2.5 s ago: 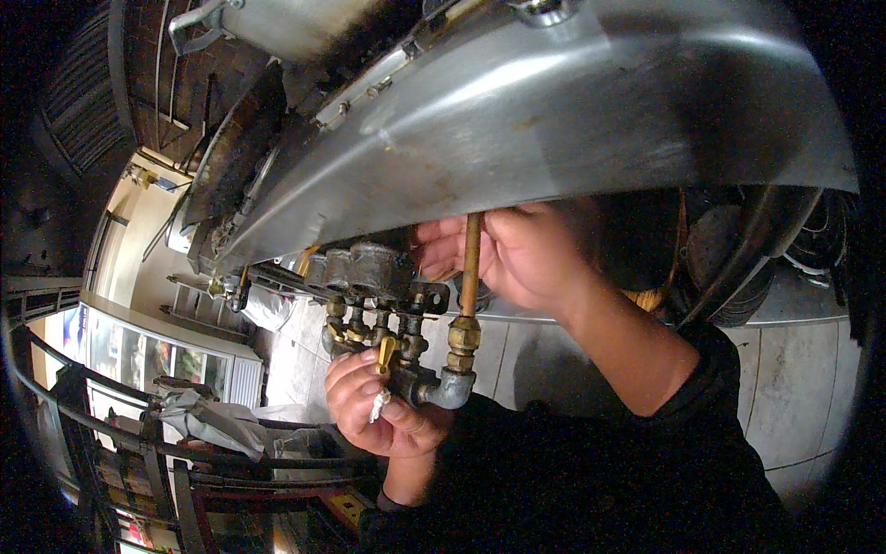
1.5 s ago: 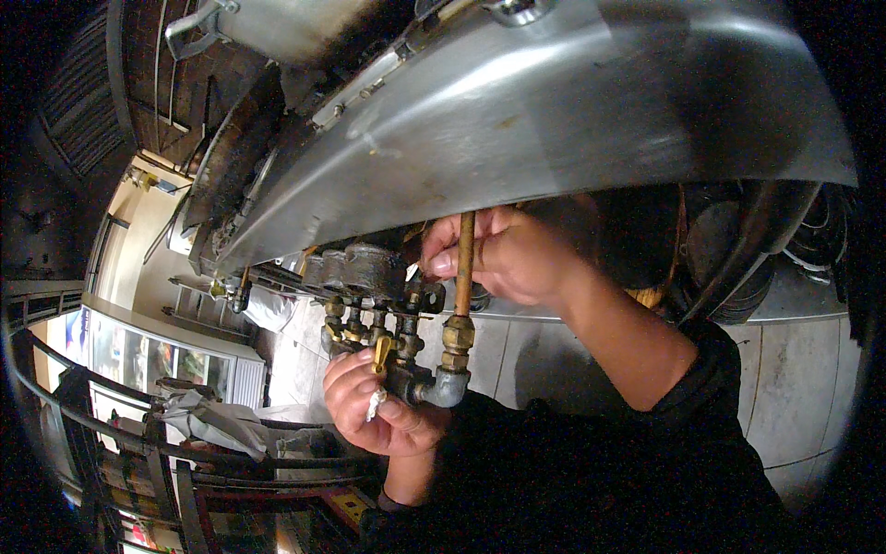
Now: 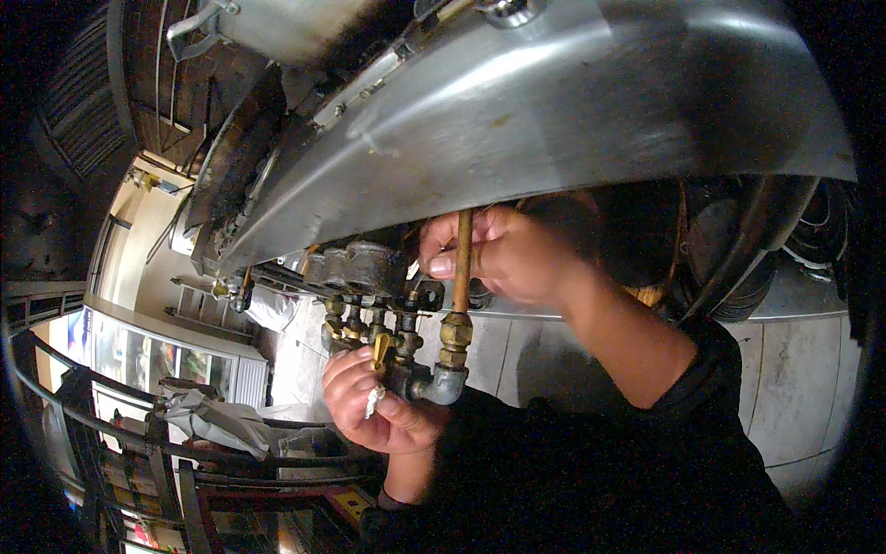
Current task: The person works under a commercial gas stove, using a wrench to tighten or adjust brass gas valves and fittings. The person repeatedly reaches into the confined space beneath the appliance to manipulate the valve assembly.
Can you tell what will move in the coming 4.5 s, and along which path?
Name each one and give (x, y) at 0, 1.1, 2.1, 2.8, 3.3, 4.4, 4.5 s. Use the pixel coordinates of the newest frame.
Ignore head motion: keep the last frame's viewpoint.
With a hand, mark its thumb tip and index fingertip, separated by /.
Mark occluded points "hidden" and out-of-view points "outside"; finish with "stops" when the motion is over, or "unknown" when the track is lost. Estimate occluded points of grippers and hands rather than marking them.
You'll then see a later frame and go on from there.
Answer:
small white paper strip: (413, 269) (415, 265) (413, 269) (421, 267) (414, 264) (419, 251) (417, 254)
right hand: (432, 268)/(425, 266) (435, 256)/(425, 255) (433, 257)/(426, 259) (453, 243)/(433, 246) (443, 250)/(425, 254) (486, 219)/(442, 224) (485, 204)/(440, 205)

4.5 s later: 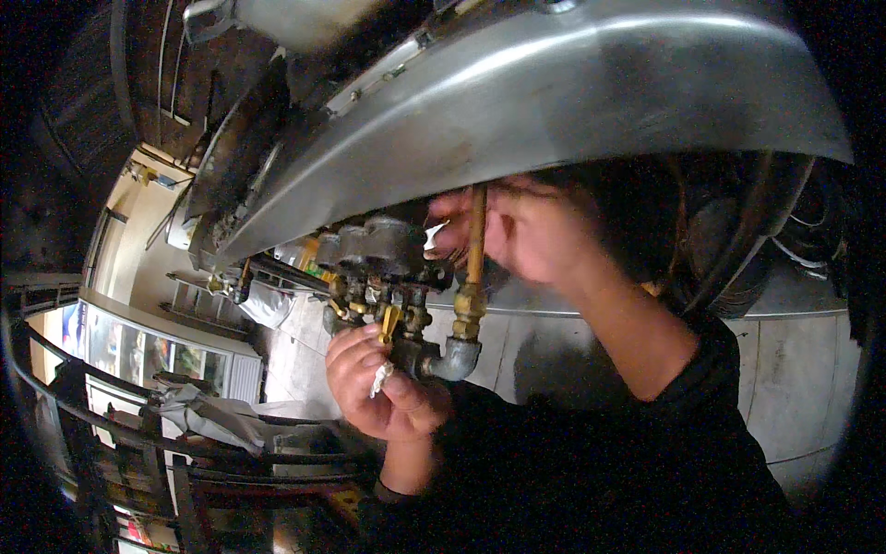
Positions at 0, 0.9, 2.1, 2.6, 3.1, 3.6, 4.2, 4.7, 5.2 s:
twisted white paper wad: (381, 377) (468, 321) (348, 412) (384, 398) stops
left hand: (399, 380)/(375, 359) (474, 335)/(465, 317) (358, 413)/(360, 391) (398, 390)/(392, 376) (398, 388)/(391, 376) (400, 390)/(391, 376) (401, 395)/(393, 375) (403, 393)/(392, 375) (402, 402)/(388, 365)
right hand: (502, 188)/(457, 187) (527, 321)/(518, 303) (509, 153)/(476, 155) (484, 183)/(444, 191) (481, 197)/(456, 190) (489, 190)/(462, 188) (486, 196)/(466, 185) (482, 194)/(462, 194) (486, 191)/(463, 193)

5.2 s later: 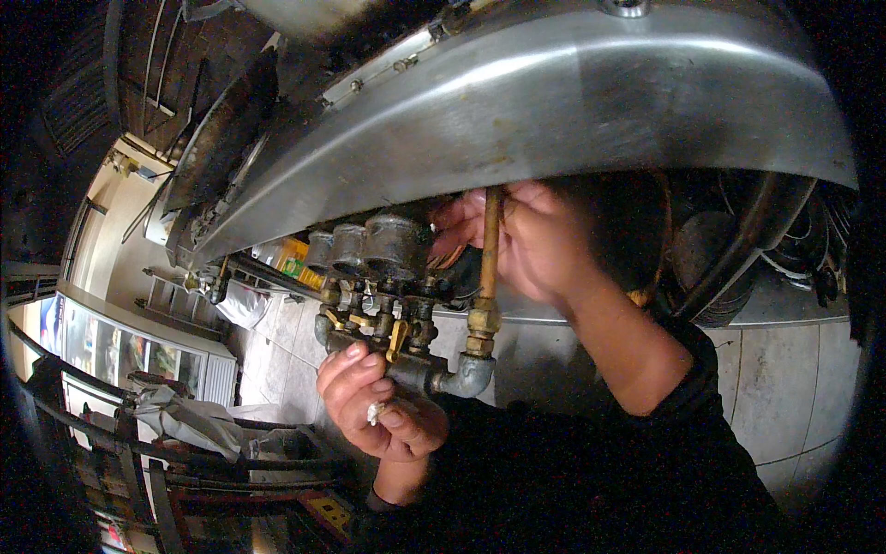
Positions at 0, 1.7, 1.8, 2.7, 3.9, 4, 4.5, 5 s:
right hand: (483, 197)/(459, 198) (484, 195)/(463, 197) (482, 196)/(462, 197) (463, 230)/(459, 231) (444, 249)/(433, 243) (438, 250)/(432, 246) stops

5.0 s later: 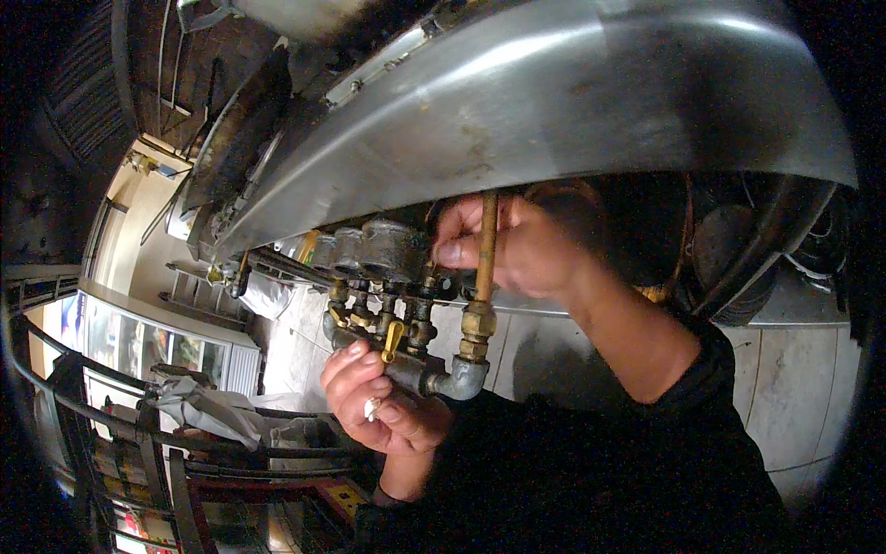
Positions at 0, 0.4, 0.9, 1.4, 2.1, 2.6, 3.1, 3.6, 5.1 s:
left hand: (390, 404)/(382, 384) (390, 404)/(380, 383) (391, 403)/(381, 383) (388, 402)/(379, 384) (377, 406)/(368, 379) (361, 370)/(365, 323) (393, 360)/(377, 325) (372, 428)/(375, 389) (509, 286)/(507, 265)
right hand: (446, 248)/(441, 248) (458, 240)/(449, 231) (466, 218)/(445, 222) (498, 185)/(445, 195) (502, 169)/(448, 178) (517, 150)/(456, 155) (497, 190)/(469, 183) (470, 283)/(456, 277) (553, 298)/(547, 284)

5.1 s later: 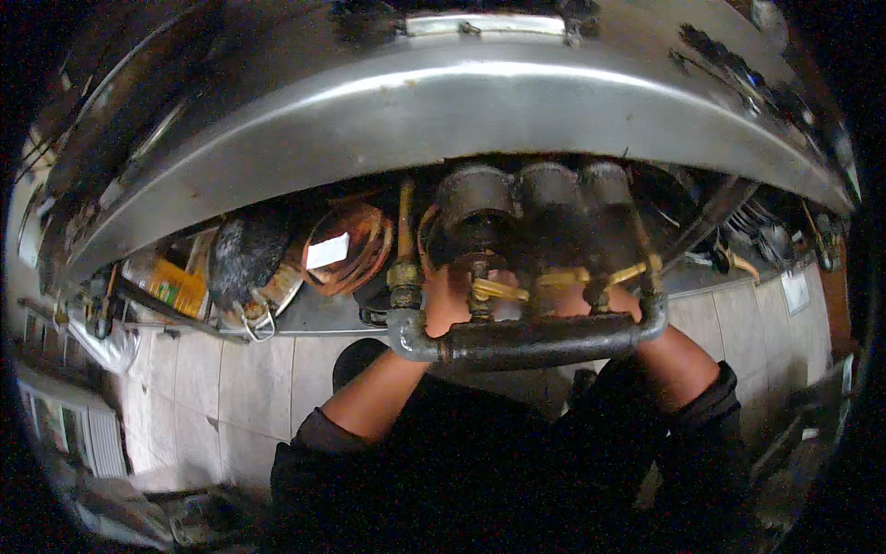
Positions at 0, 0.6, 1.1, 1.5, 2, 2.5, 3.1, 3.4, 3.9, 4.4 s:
twisted white paper wad: hidden (469, 317) (375, 271) hidden hidden hidden hidden hidden hidden hidden
left hand: (506, 284)/(500, 262) (491, 323)/(493, 322) (403, 268)/(405, 267) (484, 161)/(506, 170) (531, 221)/(561, 198) (509, 176)/(527, 174) (475, 160)/(526, 169) (487, 172)/(532, 184) (494, 173)/(531, 177) (514, 191)/(527, 182)
right hand: (544, 291)/(536, 279) (505, 344)/(512, 341) (457, 425)/(467, 412) (533, 309)/(562, 288) (525, 295)/(539, 354) (531, 304)/(539, 359) (532, 300)/(540, 357) (528, 297)/(541, 358) (528, 298)/(539, 363) (533, 310)/(534, 352)

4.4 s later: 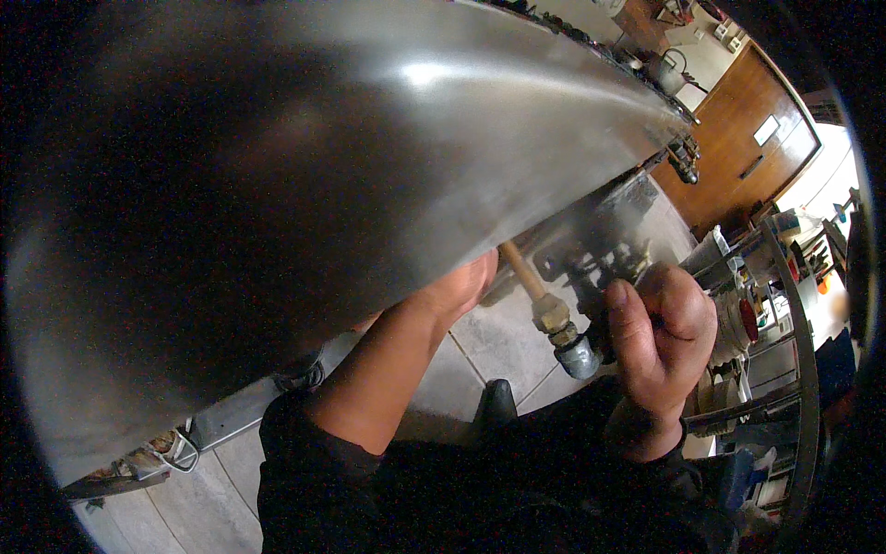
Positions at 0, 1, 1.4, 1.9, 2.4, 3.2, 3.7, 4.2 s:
left hand: (482, 194)/(483, 182) (485, 195)/(485, 185) (477, 191)/(483, 184) (479, 198)/(482, 184) (481, 195)/(485, 187) (479, 196)/(486, 185) (471, 196)/(496, 200) (473, 209)/(494, 204)

